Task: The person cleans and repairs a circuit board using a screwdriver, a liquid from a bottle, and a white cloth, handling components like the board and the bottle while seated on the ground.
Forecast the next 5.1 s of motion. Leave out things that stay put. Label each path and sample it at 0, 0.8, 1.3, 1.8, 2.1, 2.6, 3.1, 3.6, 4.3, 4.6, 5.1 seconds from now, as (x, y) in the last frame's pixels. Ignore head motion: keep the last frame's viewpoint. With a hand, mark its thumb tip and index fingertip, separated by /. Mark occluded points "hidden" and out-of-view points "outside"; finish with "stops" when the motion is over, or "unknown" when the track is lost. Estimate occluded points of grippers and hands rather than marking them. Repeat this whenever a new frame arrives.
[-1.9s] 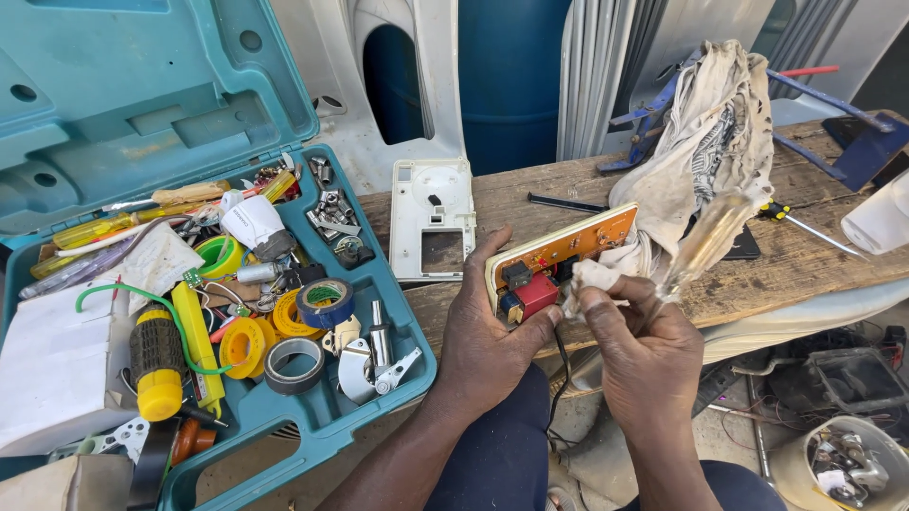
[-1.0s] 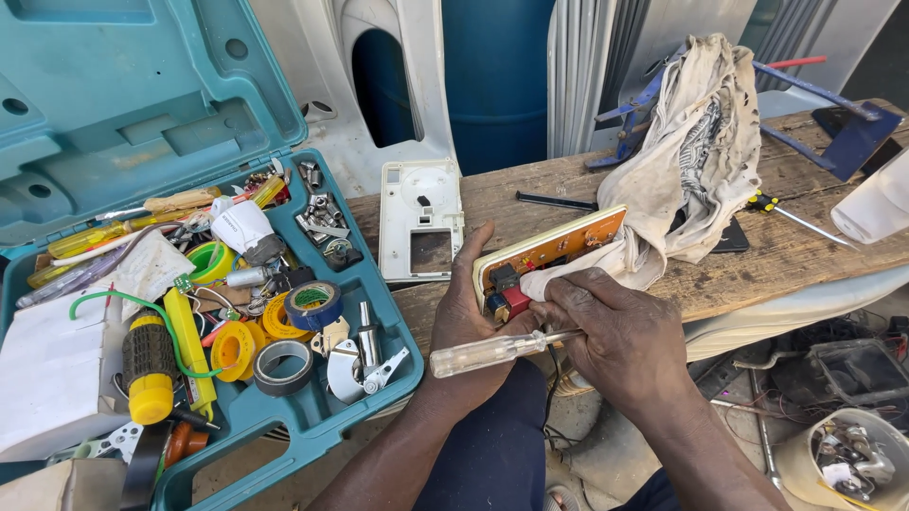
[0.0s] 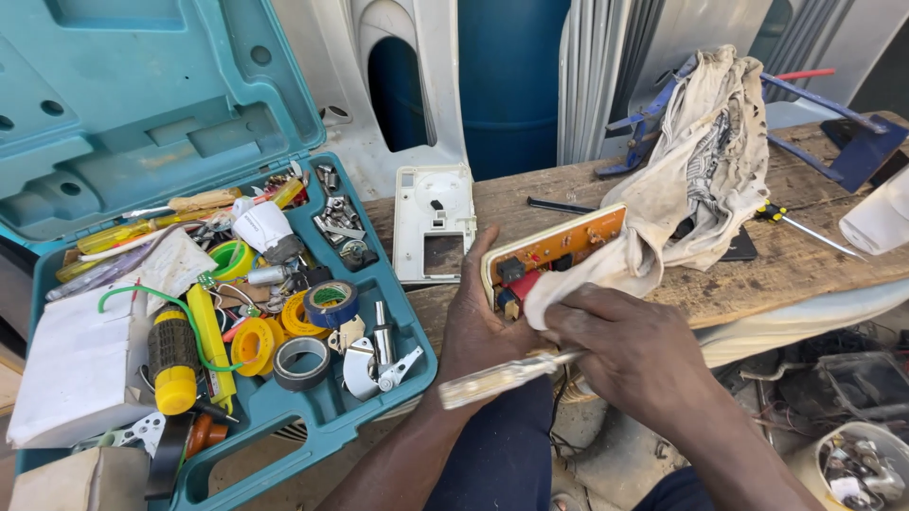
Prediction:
orange circuit board in white casing: (551, 258) (554, 250) (548, 251) (543, 245) (546, 238) (548, 255) (562, 267) (555, 264) (556, 261) (558, 265) (566, 265)
clear-handled screwdriver: (520, 372) (518, 326) (491, 376) (467, 344) (491, 348) (723, 360) (588, 286) (605, 268) (588, 306) (593, 262) (586, 276)
dirty white cloth: (690, 173) (701, 176) (691, 178) (685, 176) (690, 173) (698, 173) (717, 182) (717, 174) (712, 173) (710, 172) (718, 176)
left hand: (560, 307)/(495, 222) (490, 298)/(498, 285) (486, 274)/(495, 235) (485, 271)/(505, 265) (484, 266)/(503, 271) (485, 278)/(487, 232) (518, 284)/(492, 231) (527, 274)/(487, 228) (522, 278)/(493, 229) (505, 276)/(502, 236) (562, 304)/(501, 233)
right hand: (563, 331)/(543, 311) (543, 318)/(536, 299) (520, 345)/(521, 322) (520, 321)/(516, 304) (516, 323)/(521, 311) (626, 343)/(628, 332) (569, 311)/(598, 345) (590, 301)/(589, 290) (566, 314)/(554, 291) (564, 291)/(564, 276) (575, 305)/(570, 298)

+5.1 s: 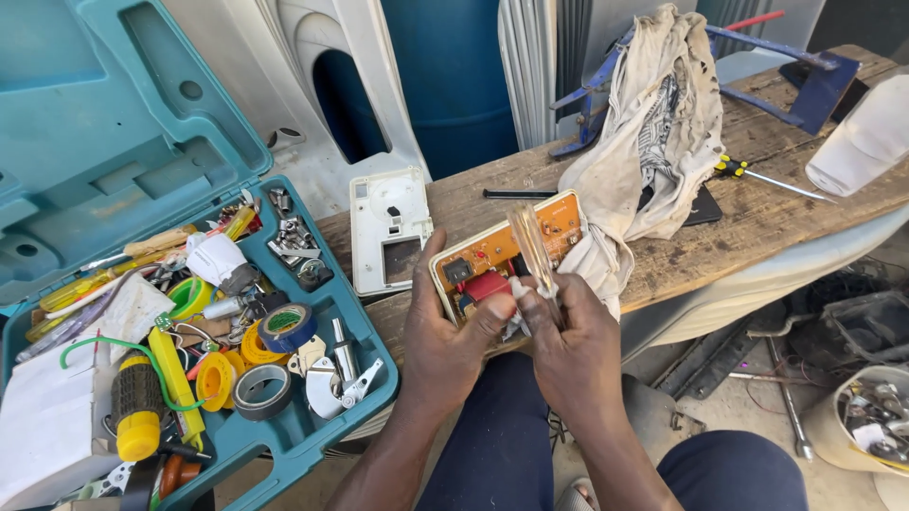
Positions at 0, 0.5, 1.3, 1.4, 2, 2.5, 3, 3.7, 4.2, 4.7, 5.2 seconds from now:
orange circuit board in white casing: (507, 255) (522, 258) (519, 268) (520, 264) (522, 265) (526, 275) (528, 269) (516, 259) stops
clear-handled screwdriver: (537, 263) (545, 276) (565, 241) (548, 235) (547, 232) (602, 251) (553, 226) (644, 258) (582, 223) (602, 239) (685, 288)
dirty white cloth: (649, 142) (653, 138) (631, 143) (627, 139) (635, 134) (638, 135) (639, 132) (661, 158) (665, 156) (667, 168) (663, 163)
left hand: (501, 296)/(444, 232) (520, 310)/(459, 231) (518, 313)/(454, 229) (518, 312)/(457, 228) (519, 314)/(455, 227) (525, 320)/(463, 233) (526, 318)/(462, 231) (506, 305)/(442, 228) (516, 314)/(437, 227) (529, 308)/(433, 227) (518, 307)/(428, 228)
right hand: (528, 293)/(525, 287) (536, 301)/(535, 289) (527, 294)/(528, 303) (518, 289)/(522, 302) (525, 295)/(529, 294) (554, 287)/(551, 297) (538, 283)/(535, 296) (575, 311)/(586, 298) (526, 282)/(535, 262) (591, 259)/(544, 255) (593, 281)/(591, 265)

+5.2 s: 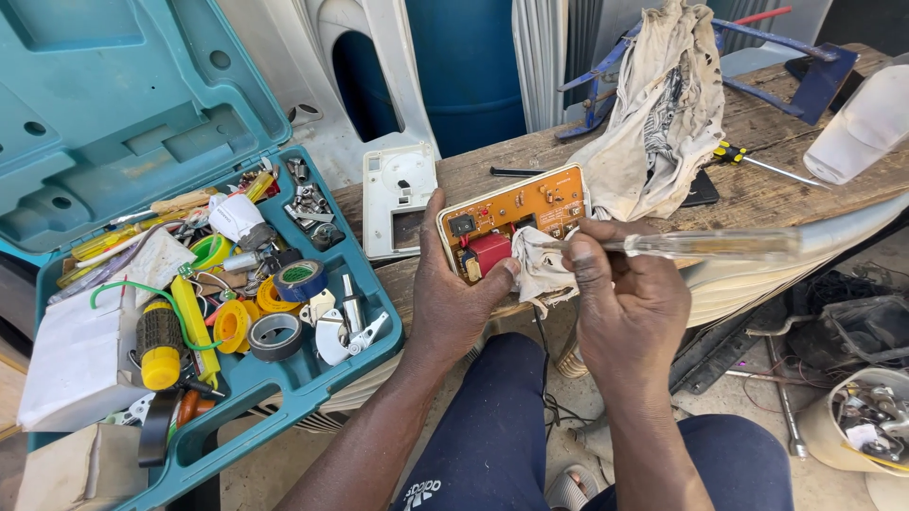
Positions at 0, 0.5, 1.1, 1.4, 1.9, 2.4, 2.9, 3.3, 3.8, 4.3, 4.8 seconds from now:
orange circuit board in white casing: (514, 223) (504, 221) (501, 218) (502, 223) (500, 219) (509, 219) (507, 219) (490, 219) (487, 223) (484, 222) (493, 224)
clear-handled screwdriver: (670, 246) (597, 245) (579, 230) (589, 210) (584, 228) (628, 224) (636, 277) (542, 349) (540, 360) (553, 326) (607, 286)
dirty white cloth: (655, 128) (633, 129) (631, 121) (631, 125) (632, 120) (648, 117) (615, 114) (542, 124) (544, 132) stops
left hand: (516, 265)/(436, 192) (509, 264)/(437, 189) (503, 262)/(435, 189) (502, 264)/(435, 190) (505, 261)/(435, 187) (513, 273)/(436, 189) (511, 272)/(442, 188) (490, 271)/(434, 198) stops
right hand: (586, 239)/(585, 225) (533, 232)/(531, 221) (514, 227)/(500, 219) (541, 217)/(529, 211) (533, 223)/(516, 218) (593, 225)/(568, 220) (563, 267)/(565, 252) (474, 291)/(471, 279) (477, 300)/(478, 286) (490, 286)/(488, 273) (529, 265)/(534, 251)

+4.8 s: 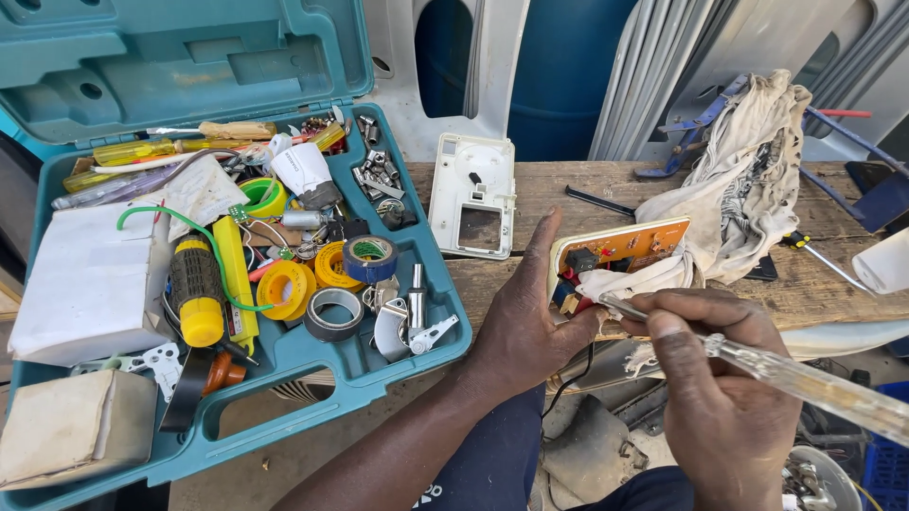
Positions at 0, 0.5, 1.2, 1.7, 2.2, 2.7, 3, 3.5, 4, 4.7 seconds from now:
clear-handled screwdriver: (753, 363) (660, 419) (726, 340) (705, 370) (722, 341) (667, 412) (715, 340) (622, 311) (783, 312) (715, 342)
dirty white cloth: (731, 189) (723, 188) (740, 187) (754, 199) (752, 196) (739, 195) (740, 192) (742, 195) (745, 199) (774, 206)
left hand: (601, 309)/(554, 209) (600, 310)/(549, 215) (603, 313)/(559, 213) (616, 316)/(558, 212) (611, 317)/(558, 211) (605, 310)/(561, 214) (609, 319)/(559, 212) (603, 316)/(554, 209) (612, 315)/(576, 217) (546, 247)/(541, 218)
right hand: (662, 316)/(663, 302) (590, 328)/(593, 322) (642, 302)/(640, 301) (622, 315)/(622, 311) (619, 313)/(624, 312) (606, 327)/(615, 323) (630, 311)/(633, 309) (606, 314)/(603, 286) (698, 297)/(709, 303) (637, 316)/(650, 308)

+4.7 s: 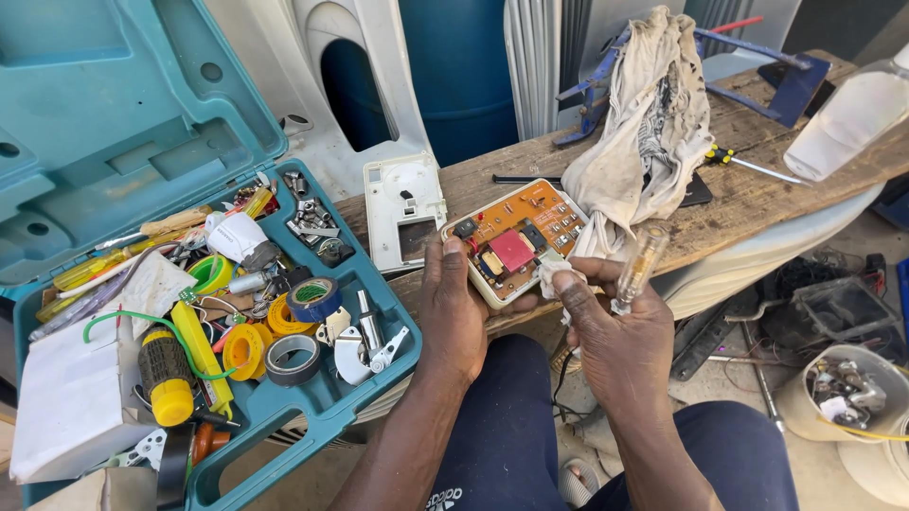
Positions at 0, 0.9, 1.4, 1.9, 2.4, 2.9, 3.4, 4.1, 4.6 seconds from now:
orange circuit board in white casing: (517, 243) (525, 236) (535, 238) (553, 229) (540, 229) (524, 236) (515, 245) (517, 240) (510, 250)
clear-handled screwdriver: (632, 278) (698, 247) (682, 284) (638, 258) (580, 213) (648, 188) (657, 178) (908, 98) (792, 210)
dirty white cloth: (643, 139) (651, 143) (671, 141) (686, 133) (681, 110) (671, 111) (648, 126) stops
clear plastic bottle with white cap: (847, 125) (847, 125) (847, 125) (847, 125) (847, 125) (847, 125) (847, 125) (876, 91) (721, 251)
left hand: (453, 241)/(456, 214) (461, 247)/(452, 218) (501, 253)/(463, 222) (501, 266)/(486, 257) (499, 232)/(435, 196) (478, 205)/(471, 215) (462, 226)/(451, 215) (463, 230)/(466, 230) (459, 239)/(460, 229)
right hand: (557, 276)/(571, 265) (625, 233)/(639, 236) (640, 283)/(625, 273) (590, 271)/(579, 267) (595, 228)/(593, 210) (625, 171)/(626, 161) (640, 194)/(658, 188) (832, 121)/(865, 126) (749, 252)/(738, 257)

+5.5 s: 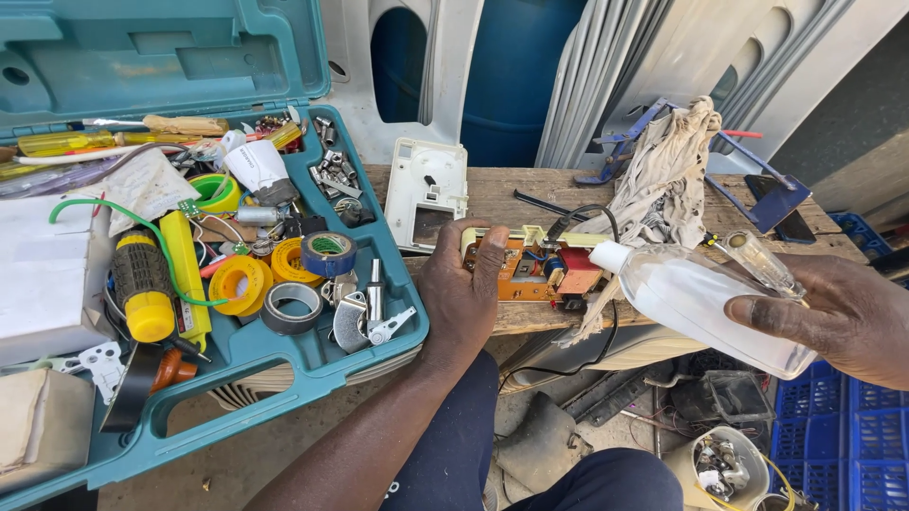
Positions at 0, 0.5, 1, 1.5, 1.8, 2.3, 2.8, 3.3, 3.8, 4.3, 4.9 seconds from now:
clear-handled screwdriver: (770, 273) (752, 271) (774, 293) (863, 308) (831, 281) (811, 324) (691, 319) (719, 294) (666, 290) (725, 406) (649, 357)
dirty white cloth: (660, 192) (660, 192) (660, 192) (660, 192) (660, 192) (660, 192) (668, 199) (670, 203) (674, 192) (697, 209) (697, 209)
clear plastic bottle with white cap: (703, 307) (688, 302) (698, 314) (862, 274) (856, 261) (857, 249) stops
left hand: (499, 245)/(492, 232) (496, 244)/(489, 228) (498, 250)/(493, 229) (512, 245)/(502, 236) (518, 246)/(502, 232) (512, 242)/(500, 229) (511, 250)/(496, 233) stops
right hand: (730, 305)/(707, 281) (716, 302)/(701, 260) (730, 322)/(711, 285) (816, 296)/(842, 309) (808, 273)/(847, 280) (757, 312)/(743, 315) (644, 297)/(652, 292) (675, 277)/(675, 286) (654, 287)/(673, 298) (689, 356)/(692, 332) (623, 323)/(624, 300)

